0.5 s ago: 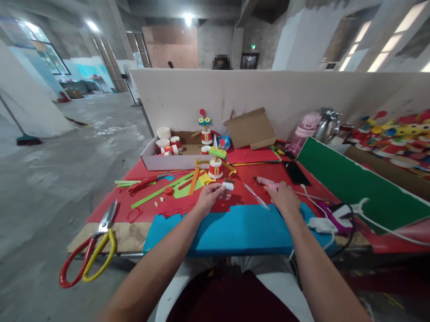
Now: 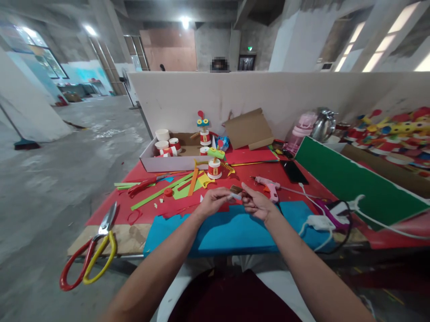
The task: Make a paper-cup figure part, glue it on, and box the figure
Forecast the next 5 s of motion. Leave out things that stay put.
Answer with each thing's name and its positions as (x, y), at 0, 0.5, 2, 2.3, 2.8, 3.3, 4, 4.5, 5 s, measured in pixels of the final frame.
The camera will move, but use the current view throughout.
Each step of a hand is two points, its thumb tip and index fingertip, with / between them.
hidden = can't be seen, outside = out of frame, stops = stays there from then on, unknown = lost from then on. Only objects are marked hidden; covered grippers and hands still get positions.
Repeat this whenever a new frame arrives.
small white paper tube: (236, 193) (235, 193) (233, 192) (233, 193) (233, 194) (246, 191) (231, 193) (234, 193) (230, 194)
left hand: (234, 197)/(237, 199) (233, 194)/(232, 198) (232, 192)/(230, 196) (231, 191)/(232, 195) (232, 190)/(227, 197) (228, 187)/(224, 192) (232, 194)/(228, 196) (227, 188)/(227, 195) (231, 195)/(226, 195)
right hand: (239, 183)/(241, 194) (236, 185)/(242, 194) (233, 193)/(234, 194) (235, 194)/(235, 194) (235, 194)/(237, 195) (246, 193)/(250, 196) (232, 196)/(232, 195) (233, 195)/(235, 196) (232, 193)/(236, 191)

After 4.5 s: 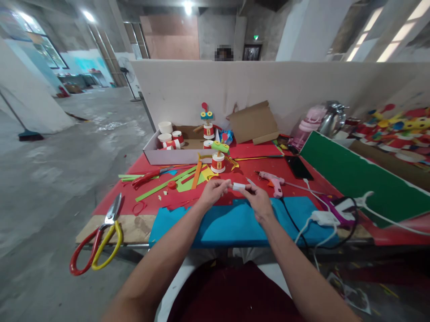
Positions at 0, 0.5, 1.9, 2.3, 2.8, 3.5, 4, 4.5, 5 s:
left hand: (232, 181)/(231, 188) (235, 189)/(230, 189) (241, 194)/(237, 189) (241, 194)/(236, 190) (240, 192)/(237, 186) (234, 191)/(241, 189) (234, 191)/(243, 193) (236, 184)/(235, 188) (237, 188)/(232, 191)

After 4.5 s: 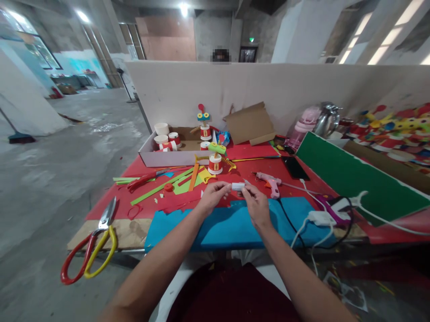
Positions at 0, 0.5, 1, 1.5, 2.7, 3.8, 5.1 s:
left hand: (233, 185)/(232, 190) (234, 190)/(228, 193) (236, 190)/(230, 194) (237, 191)/(231, 194) (234, 186)/(232, 184) (235, 189)/(232, 186) (239, 193)/(236, 191)

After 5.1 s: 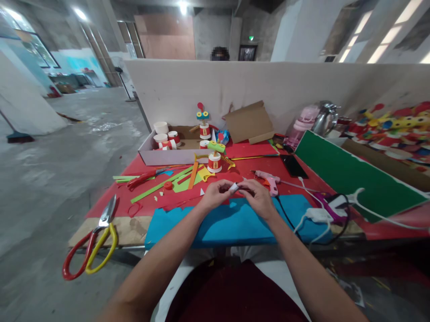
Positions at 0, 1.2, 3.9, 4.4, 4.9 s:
large scissors with red and yellow handles: (98, 233) (98, 233) hidden (214, 231) (213, 230)
right hand: (241, 189)/(236, 187) (242, 185)/(243, 187) (238, 192)/(242, 194) stops

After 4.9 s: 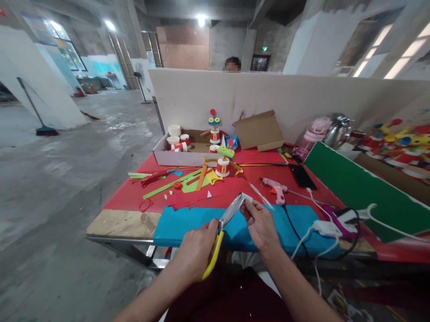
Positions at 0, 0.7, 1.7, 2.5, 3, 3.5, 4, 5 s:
small white paper tube: (246, 199) (251, 200) (254, 198) (253, 201) (250, 202) (246, 203) (243, 205) (241, 208)
large scissors with red and yellow handles: (219, 232) (221, 227) (223, 232) (222, 234) (224, 237) (217, 240) (215, 245) (215, 249)
left hand: (209, 246)/(217, 229) (215, 235)/(220, 210) (210, 243)/(221, 223) (211, 244)/(221, 232) (217, 247)/(222, 238) (211, 251)/(216, 241) (206, 255)/(213, 245) (212, 256)/(215, 249)
right hand: (246, 199)/(247, 200) (248, 200)/(250, 201) (255, 199)/(255, 201) (253, 203)/(251, 203) (248, 204)/(246, 204) (245, 205)/(244, 203) (244, 206)/(241, 207) (240, 211)/(238, 212)

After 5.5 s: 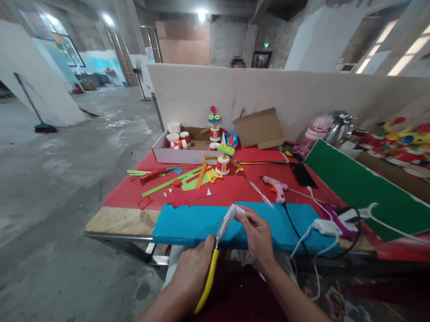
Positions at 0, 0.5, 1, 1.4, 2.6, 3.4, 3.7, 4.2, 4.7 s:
large scissors with red and yellow handles: (216, 248) (215, 251) (210, 252) (212, 251) (210, 255) (212, 252) (214, 253) (213, 258) (212, 258)
left hand: (209, 257)/(213, 247) (210, 262)/(213, 252) (204, 258)/(208, 249) (203, 258)/(209, 249) (203, 258)/(207, 253) (206, 258)/(211, 252) (208, 258)/(212, 252) (209, 269)/(212, 258) (208, 267)/(211, 259)
right hand: (238, 212)/(234, 214) (238, 213)/(234, 215) (239, 213)/(236, 214) (240, 211)/(237, 211) (240, 212)/(235, 212) (237, 214)/(234, 217) (237, 215)/(235, 221) (235, 216)/(235, 226) (236, 217)/(233, 218)

